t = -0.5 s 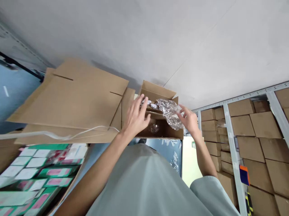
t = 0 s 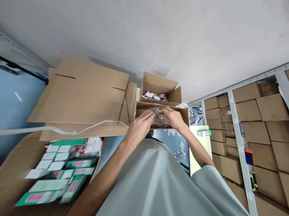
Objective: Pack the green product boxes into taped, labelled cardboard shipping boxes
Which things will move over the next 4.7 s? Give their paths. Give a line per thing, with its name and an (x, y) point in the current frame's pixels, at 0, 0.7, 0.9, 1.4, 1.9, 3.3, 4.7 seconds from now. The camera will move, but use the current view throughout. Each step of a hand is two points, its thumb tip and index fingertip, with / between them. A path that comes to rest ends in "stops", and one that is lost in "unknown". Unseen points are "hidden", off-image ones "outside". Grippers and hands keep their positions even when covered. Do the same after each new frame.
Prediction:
brown cardboard shipping box: (162, 117) (162, 117) (169, 121) (219, 153) (230, 167) (220, 154) (228, 157)
clear crumpled plastic wrap: (157, 118) (156, 117) (168, 123) (223, 156) (235, 167) (221, 150) hidden
green and pink product box: (204, 133) (204, 133) (204, 133) (204, 133) (204, 133) (207, 130) (233, 159)
left hand: (151, 120)/(156, 114) (137, 121)/(134, 111) (147, 123)/(144, 113) (211, 140)/(209, 133) (227, 152)/(226, 148) (208, 132)/(206, 129) (233, 151)/(234, 155)
right hand: (162, 115)/(160, 111) (189, 125)/(187, 128) (197, 131)/(194, 133) (233, 179)/(224, 180) (239, 195)/(231, 194) (239, 177)/(232, 181) (232, 170)/(235, 169)

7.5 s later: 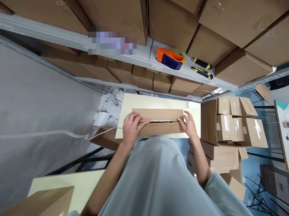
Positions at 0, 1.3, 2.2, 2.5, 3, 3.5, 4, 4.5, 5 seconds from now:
brown cardboard shipping box: (158, 122) (159, 119) (160, 115) stops
orange and blue tape dispenser: (170, 59) (170, 59) (167, 56) (161, 67) (143, 121) (127, 132) (118, 132) (125, 135) (131, 147)
left hand: (147, 120)/(142, 117) (145, 119)/(135, 105) (136, 71)/(143, 72) (120, 100)/(123, 88) (81, 123)/(107, 116) (57, 120)/(61, 114) (42, 119)/(50, 115) (50, 151)/(81, 139) (74, 163)/(79, 167)
right hand: (179, 118)/(179, 118) (177, 117)/(179, 109) (169, 66)/(172, 57) (159, 79)/(165, 72) (138, 137)/(144, 123) (121, 149)/(129, 134) (111, 151)/(123, 138) (125, 149)/(129, 140) (127, 165)/(136, 149)

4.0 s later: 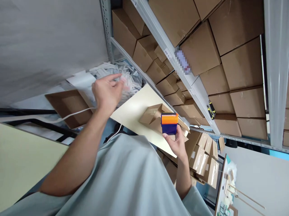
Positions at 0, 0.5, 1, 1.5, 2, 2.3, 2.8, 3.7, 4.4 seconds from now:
orange and blue tape dispenser: (169, 123) (169, 127) (173, 139) (186, 141) (188, 128) (183, 127) (176, 126) (179, 130) (195, 145)
left hand: (126, 80)/(123, 78) (174, 118)/(170, 118) (174, 131)/(175, 135) (155, 118)/(150, 119) (157, 114)/(153, 116) (154, 113)/(151, 114) (149, 111)/(149, 111) unknown
right hand: (163, 133)/(168, 129) (167, 138)/(171, 132) (169, 150)/(178, 142) (188, 149)/(191, 145) (190, 133)/(189, 131) (185, 131)/(184, 130) (177, 129)/(178, 129) (179, 134)/(180, 136) (198, 140)/(199, 149)

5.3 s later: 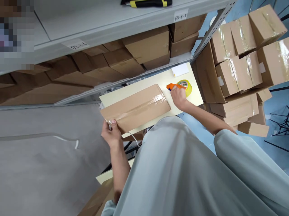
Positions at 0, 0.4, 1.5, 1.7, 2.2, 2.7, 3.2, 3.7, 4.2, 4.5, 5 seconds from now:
brown cardboard shipping box: (136, 110) (136, 111) (131, 110) (135, 108) (136, 104) (141, 103) (138, 102) (127, 109) stops
orange and blue tape dispenser: (179, 88) (169, 80) outside outside outside outside outside outside outside (136, 87) (173, 91)
left hand: (114, 120)/(113, 118) (110, 115)/(90, 110) (84, 120)/(78, 113) (104, 125)/(107, 120) (89, 116)/(103, 112) (120, 125)/(120, 122) (120, 123)/(116, 118) (96, 123)/(100, 120) (113, 128)/(122, 127) (135, 120)/(134, 115) (170, 106)/(169, 101)
right hand: (170, 95)/(174, 91) (167, 88)/(173, 82) (112, 59)/(109, 28) (149, 101)/(158, 85) (156, 90)/(152, 95) (161, 111)/(164, 103) (155, 117)/(159, 106) (120, 85)/(119, 66) (69, 11)/outside (135, 96)/(136, 88) (172, 100)/(167, 99)

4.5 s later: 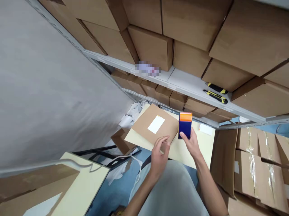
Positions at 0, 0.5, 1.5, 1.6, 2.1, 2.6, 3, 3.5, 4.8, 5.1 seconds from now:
brown cardboard shipping box: (156, 127) (156, 127) (156, 127) (156, 127) (156, 127) (156, 127) (157, 122) (160, 122) hidden (156, 122)
orange and blue tape dispenser: (185, 125) (202, 144) (181, 185) (181, 190) (190, 157) (189, 147) (189, 145) (178, 154) (176, 139) (169, 143)
left hand: (168, 142)/(169, 138) (195, 152)/(197, 147) (163, 193)/(164, 194) (157, 193)/(158, 194) (157, 161)/(156, 161) (159, 147)/(159, 147) (160, 144)/(156, 142) (160, 142)/(153, 137) unknown
right hand: (182, 129)/(183, 125) (199, 149)/(194, 145) (182, 199)/(184, 196) (183, 202)/(187, 198) (188, 165)/(193, 160) (186, 153)/(190, 150) (186, 150)/(189, 148) (181, 157)/(178, 155) (179, 141)/(176, 139) (172, 147)/(169, 144)

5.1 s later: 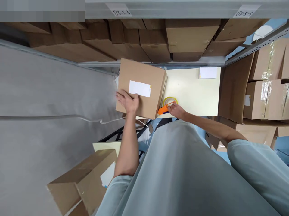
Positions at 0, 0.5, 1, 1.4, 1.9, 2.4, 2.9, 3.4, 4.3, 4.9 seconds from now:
brown cardboard shipping box: (141, 89) (141, 87) (144, 91) (144, 101) (134, 101) (147, 87) (148, 88) (150, 90) (146, 93) (144, 93)
orange and blue tape dispenser: (167, 106) (167, 108) (203, 105) (182, 90) (172, 100) (170, 111) (208, 103) (188, 92) (192, 98) (197, 98)
left hand: (139, 95)/(123, 90) (159, 97)/(157, 89) (159, 106)/(161, 98) (154, 120)/(159, 114) (160, 80)/(154, 73) (171, 101)/(175, 94) (173, 103)/(177, 96) (177, 113)/(180, 107) (177, 111)/(180, 104) (172, 108)/(180, 104)
right hand: (171, 108)/(168, 107) (169, 111)/(167, 110) (205, 108)/(203, 108) (187, 93)/(184, 91) (177, 103)/(172, 99) (173, 115)/(171, 113) (210, 107)/(209, 106) (188, 99)/(189, 96) (187, 103)/(191, 100) (193, 104)/(200, 99)

